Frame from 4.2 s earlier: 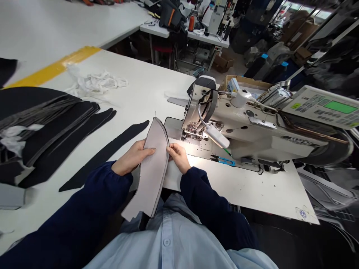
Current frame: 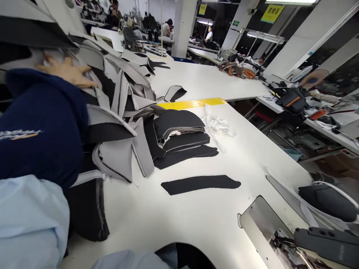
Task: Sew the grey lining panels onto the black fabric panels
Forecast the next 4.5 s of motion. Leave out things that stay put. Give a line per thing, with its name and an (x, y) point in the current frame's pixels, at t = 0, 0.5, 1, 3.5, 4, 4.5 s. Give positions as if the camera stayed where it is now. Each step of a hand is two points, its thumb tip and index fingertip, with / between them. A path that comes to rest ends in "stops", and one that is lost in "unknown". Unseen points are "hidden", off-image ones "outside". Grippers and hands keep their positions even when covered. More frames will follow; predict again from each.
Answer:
sewn grey and black fabric piece: (84, 78) (87, 83) (93, 92) hidden hidden hidden
black fabric strip: (201, 182) (201, 182) (198, 204) (212, 251) (221, 248) outside

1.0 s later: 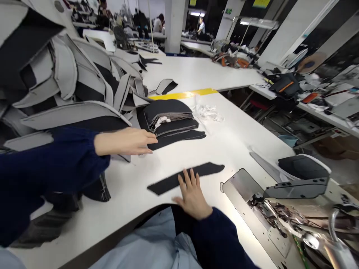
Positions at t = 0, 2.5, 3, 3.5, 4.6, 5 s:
black fabric strip: (185, 176) (194, 208) (203, 206) (214, 219) (226, 218) (243, 214)
wide grey lining panel: hidden (228, 181) (230, 182) (230, 183) (239, 181) (244, 184)
left hand: (154, 149)/(157, 142) (236, 201)/(246, 205) (229, 200)/(230, 204) (239, 202)/(244, 202) (240, 191)/(243, 196) (235, 192)/(238, 197)
right hand: (174, 196)/(178, 176) (212, 200)/(211, 190) (213, 202)/(214, 191) (220, 213)/(219, 205) (225, 223)/(230, 210) (225, 227)/(230, 213)

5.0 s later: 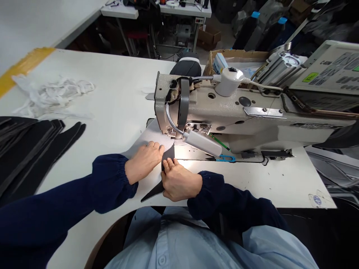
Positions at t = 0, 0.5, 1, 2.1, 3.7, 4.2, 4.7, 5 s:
black fabric strip: (167, 163) (170, 156) (169, 165) (168, 147) (152, 156) (140, 189) (141, 180) (138, 151)
wide grey lining panel: (151, 140) (156, 139) (156, 137) (152, 114) (140, 179) (133, 218) (117, 204) hidden
curved grey lining strip: hidden hidden hidden hidden hidden (11, 171) (100, 183) (145, 189)
left hand: (149, 154)/(158, 153) (161, 160)/(163, 159) (159, 163)/(171, 158) (166, 142)/(169, 145) (144, 168)/(141, 173) (9, 167)/(3, 174) unknown
right hand: (162, 190)/(163, 171) (167, 177)/(162, 169) (163, 188)/(159, 183) (159, 163)/(159, 154) (152, 175)/(144, 174) (160, 179)/(145, 180) (152, 176)/(145, 168) (152, 184)/(151, 179)

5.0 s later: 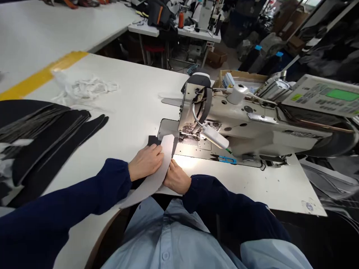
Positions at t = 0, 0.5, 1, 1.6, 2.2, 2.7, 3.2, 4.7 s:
black fabric strip: (153, 143) (145, 167) (148, 169) (151, 171) (159, 148) (161, 135) (162, 133) (158, 120)
curved grey lining strip: (154, 178) (155, 177) (158, 175) (163, 175) (170, 167) (171, 156) (175, 145) (170, 114)
left hand: (161, 158)/(161, 160) (167, 154)/(172, 148) (171, 153)/(176, 148) (168, 155)/(178, 152) (166, 170)/(175, 164) (171, 155)/(178, 151) (170, 155)/(178, 153) (178, 146)/(177, 146)
right hand: (161, 175)/(159, 171) (163, 172)/(159, 168) (166, 172)/(162, 167) (173, 175)/(171, 174) (168, 187)/(165, 187) (172, 168)/(172, 172) (173, 166)/(171, 168) (169, 162)/(167, 157)

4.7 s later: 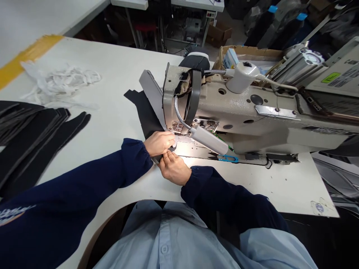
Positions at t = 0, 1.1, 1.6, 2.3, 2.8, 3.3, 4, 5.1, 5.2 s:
black fabric strip: (146, 116) (146, 112) (134, 119) hidden hidden hidden hidden hidden hidden
wide grey lining panel: (153, 93) (145, 93) (134, 106) hidden hidden hidden hidden hidden hidden
curved grey lining strip: (160, 108) (155, 104) (145, 109) hidden hidden hidden hidden hidden hidden
black fabric strip: hidden hidden hidden hidden (42, 166) (122, 194) (160, 187) (138, 189) (137, 194)
black fabric strip: hidden hidden hidden hidden hidden (19, 215) (91, 142) stops
wide grey lining panel: hidden hidden hidden hidden outside outside (84, 144) (143, 149) (141, 147)
left hand: (171, 145)/(171, 145) (168, 138)/(170, 139) (167, 114)/(167, 115) unknown
right hand: (161, 163)/(160, 158) (165, 151)/(162, 144) (169, 154)/(165, 146) (58, 174)/(48, 169) (49, 162)/(52, 162) (135, 193)/(128, 194) (163, 188)/(155, 185) (149, 175)/(144, 166) (148, 174)/(145, 166)

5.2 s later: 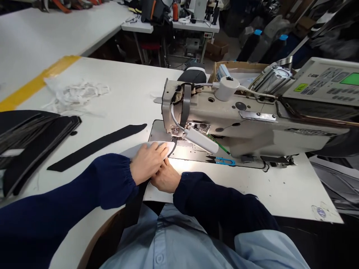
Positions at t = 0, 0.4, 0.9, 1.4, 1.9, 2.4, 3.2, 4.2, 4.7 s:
black fabric strip: (138, 196) (131, 200) (130, 205) (140, 192) (155, 190) (158, 191) (165, 176) (172, 163) (171, 162)
wide grey lining panel: (143, 149) (142, 148) (143, 149) (144, 148) (148, 147) (149, 147) (152, 138) (161, 137) (160, 129)
left hand: (158, 159)/(167, 154) (160, 157)/(170, 151) (160, 156)/(170, 149) (153, 160)/(168, 153) (163, 154)/(171, 145) (160, 155)/(171, 147) (153, 150)/(159, 152) (159, 165)/(171, 159) (165, 158)/(170, 162)
right hand: (149, 176)/(146, 169) (147, 174)/(143, 167) (147, 175)/(144, 170) (151, 176)/(146, 167) (160, 176)/(159, 169) (166, 178)/(163, 166) (166, 187)/(163, 168) (161, 186)/(159, 181) (159, 179)/(158, 171)

